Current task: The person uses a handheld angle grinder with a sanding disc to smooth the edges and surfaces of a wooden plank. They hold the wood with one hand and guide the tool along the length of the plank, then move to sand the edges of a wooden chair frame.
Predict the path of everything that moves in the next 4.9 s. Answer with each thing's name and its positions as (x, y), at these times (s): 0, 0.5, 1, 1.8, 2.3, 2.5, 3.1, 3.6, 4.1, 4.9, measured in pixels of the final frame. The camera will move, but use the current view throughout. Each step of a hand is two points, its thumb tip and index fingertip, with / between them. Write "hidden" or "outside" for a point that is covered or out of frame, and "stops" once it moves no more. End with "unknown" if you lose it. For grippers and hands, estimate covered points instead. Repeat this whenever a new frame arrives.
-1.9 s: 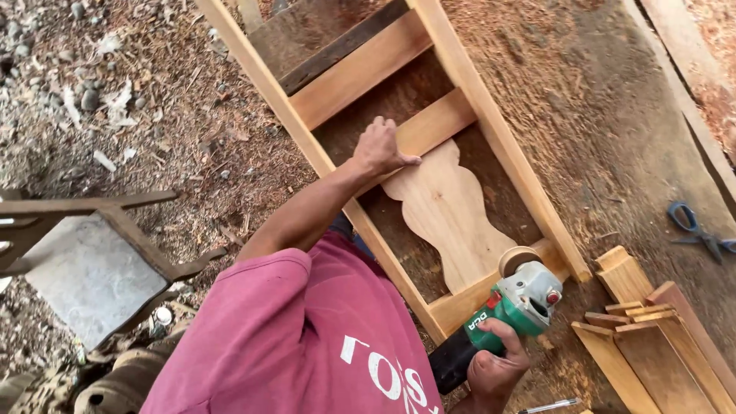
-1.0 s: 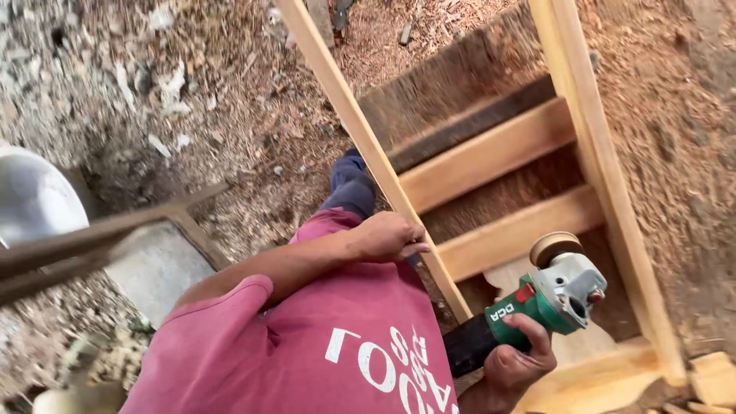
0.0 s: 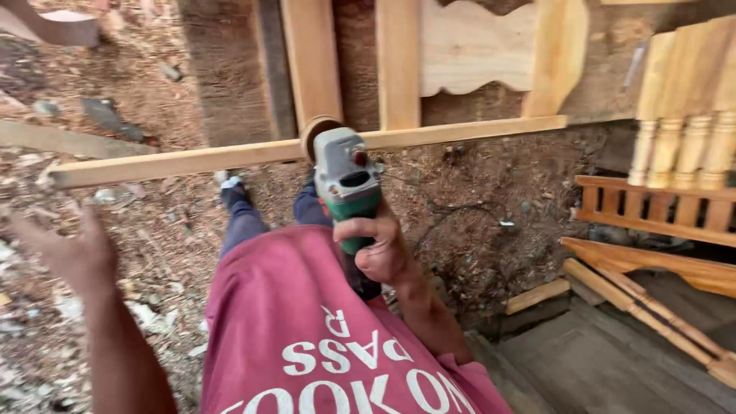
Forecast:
green and grey angle grinder with sanding disc: (350, 198) (181, 221) (138, 223) (157, 220) (143, 217) (149, 217) (153, 220) (193, 217) (226, 212) (263, 210)
left hand: (89, 210)/(11, 211) (207, 291)/(156, 229) (168, 287)/(113, 236) (180, 285)/(127, 232) (174, 284)/(120, 232) (176, 283)/(120, 230) (182, 286)/(125, 233) (214, 281)/(163, 227) (246, 277)/(200, 221) (276, 271)/(237, 214)
right hand: (347, 237)/(329, 241) (206, 268)/(165, 271) (179, 263)/(128, 269) (201, 260)/(148, 266) (186, 262)/(130, 265) (197, 262)/(144, 263) (191, 264)/(135, 268) (226, 262)/(176, 260) (256, 262)/(214, 255) (282, 256)/(245, 249)

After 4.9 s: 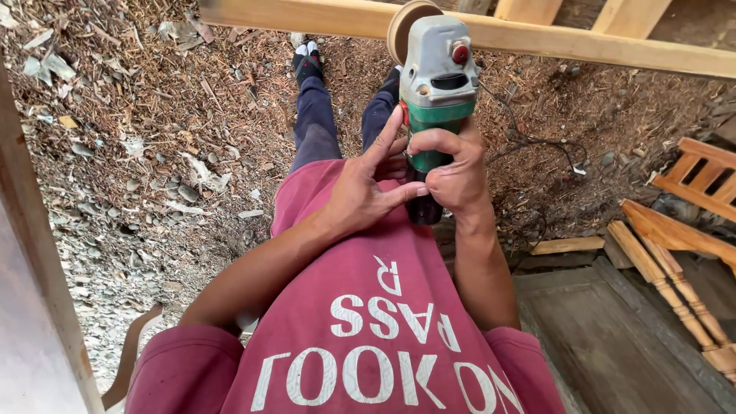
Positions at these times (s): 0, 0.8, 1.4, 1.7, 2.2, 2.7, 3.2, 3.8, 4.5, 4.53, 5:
green and grey angle grinder with sanding disc: (437, 109) (492, 110) (524, 116) (541, 115) (567, 114) (592, 115) (612, 116) (640, 119) (685, 135) (694, 135) outside
left hand: (432, 189)/(403, 106) (475, 187)/(456, 105) (503, 187)/(490, 108) (521, 187)/(511, 107) (542, 185)/(536, 106) (565, 183)/(561, 107) (584, 184)/(586, 108) (612, 185)/(618, 110) (609, 131)/(631, 73) (595, 122)/(626, 67) (455, 92)/(446, 38)
right hand: (435, 171)/(409, 156) (477, 165)/(463, 151) (506, 165)/(498, 152) (519, 166)/(511, 153) (544, 168)/(537, 151) (565, 162)/(564, 147) (578, 160)/(581, 149) (601, 161)/(607, 152) (653, 173)/(654, 158) (661, 172)/(659, 160) outside

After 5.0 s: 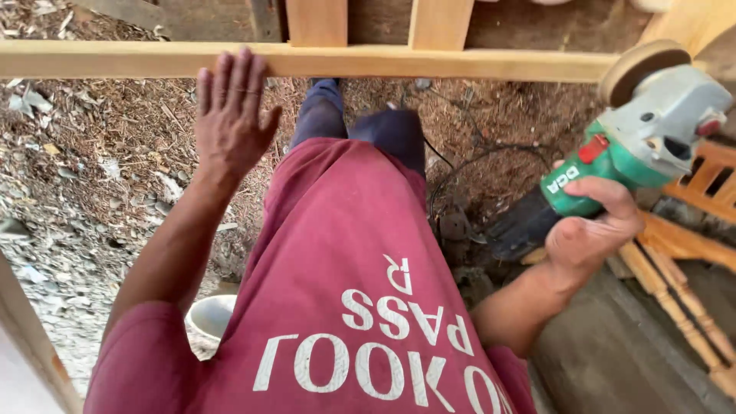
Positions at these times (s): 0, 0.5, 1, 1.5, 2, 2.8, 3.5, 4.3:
green and grey angle grinder with sanding disc: (615, 161) (624, 105) (519, 118) (499, 118) (521, 116) (557, 119) (587, 122) (618, 125)
left hand: (281, 107)/(258, 56) (476, 105)/(436, 48) (518, 173)/(486, 126) (503, 172)/(468, 129) (522, 171)/(491, 125) (553, 172)/(530, 123) (579, 174)/(563, 123) (602, 176)/(594, 123)
right hand: (565, 230)/(569, 191) (611, 173)/(593, 152) (509, 161)/(506, 157) (504, 160)/(490, 160) (525, 159)/(505, 157) (553, 161)/(539, 155) (575, 165)/(566, 157) (597, 164)/(594, 158)

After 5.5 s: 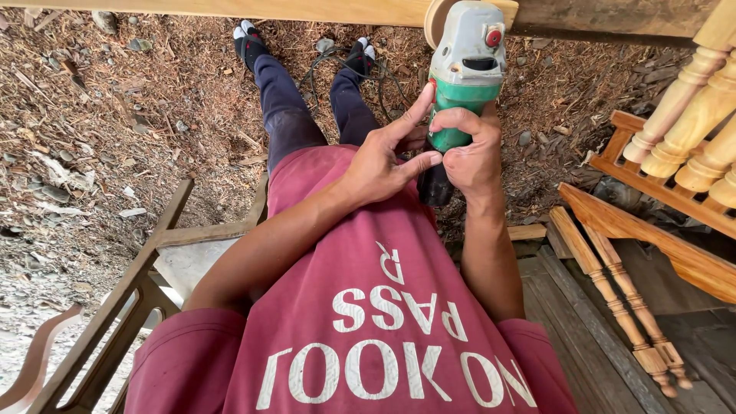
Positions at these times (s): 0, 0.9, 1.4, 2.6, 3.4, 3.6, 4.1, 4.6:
green and grey angle grinder with sanding disc: (463, 93) (515, 95) (537, 96) (332, 135) hidden hidden hidden hidden
left hand: (443, 156)/(431, 84) (484, 154)/(485, 88) (511, 151)/(524, 75) outside outside outside unknown
right hand: (452, 146)/(433, 132) (484, 137)/(482, 131) (490, 134)/(500, 128) (296, 207)/(345, 157) outside unknown

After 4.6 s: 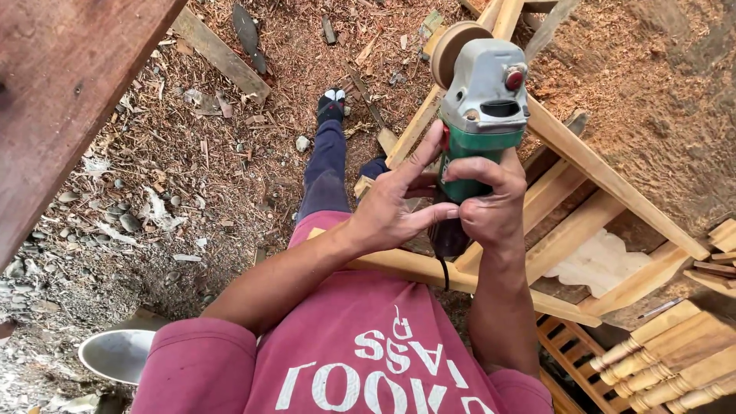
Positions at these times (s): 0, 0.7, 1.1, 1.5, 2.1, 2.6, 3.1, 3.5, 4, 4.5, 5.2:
green and grey angle grinder with sanding disc: (478, 136) (485, 135) (490, 137) (501, 147) (513, 155) (487, 135) (503, 148) (514, 160) (528, 168) (538, 177) (551, 191)
left hand: (455, 211)/(434, 124) (460, 211)/(441, 125) (463, 211)/(445, 125) (473, 219)/(462, 134) (482, 223)/(477, 140) (464, 210)/(444, 124) (473, 220)/(460, 138) (481, 227)/(473, 148) (495, 231)/(491, 154) (504, 236)/(506, 162) (514, 244)/(519, 174)
right hand: (445, 196)/(447, 176) (464, 197)/(451, 179) (471, 198)/(455, 177) (476, 207)/(466, 186) (476, 203)/(478, 193) (464, 194)/(451, 177) (475, 205)/(466, 188) (487, 214)/(480, 199) (498, 218)/(493, 205) (504, 222)/(503, 210) (515, 239)/(521, 220)

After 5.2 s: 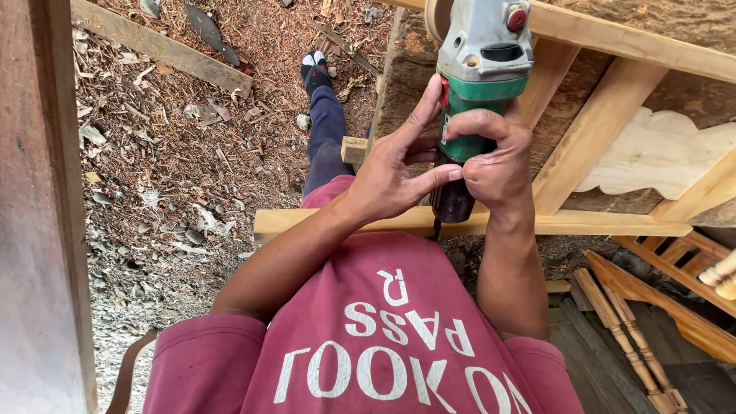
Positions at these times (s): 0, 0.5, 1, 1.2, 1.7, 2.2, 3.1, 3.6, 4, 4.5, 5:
green and grey angle grinder with sanding disc: (482, 86) (505, 92) (530, 97) (537, 98) (560, 103) (581, 108) (621, 112) (641, 113) (658, 114) (677, 117) (695, 120)
left hand: (459, 169)/(432, 78) (479, 174)/(460, 84) (499, 175)/(487, 89) (506, 176)/(496, 91) (525, 177)/(520, 93) (546, 180)/(545, 97) (580, 179)/(586, 98) (598, 179)/(606, 101) (612, 179)/(623, 101) (629, 179)/(645, 104) (649, 180)/(668, 105)
right hand: (462, 162)/(446, 138) (492, 159)/(472, 144) (513, 166)/(494, 147) (521, 167)/(501, 145) (535, 171)/(520, 149) (557, 171)/(543, 150) (592, 172)/(580, 150) (609, 172)/(599, 149) (625, 172)/(615, 149) (643, 168)/(636, 151) (658, 172)/(652, 151)

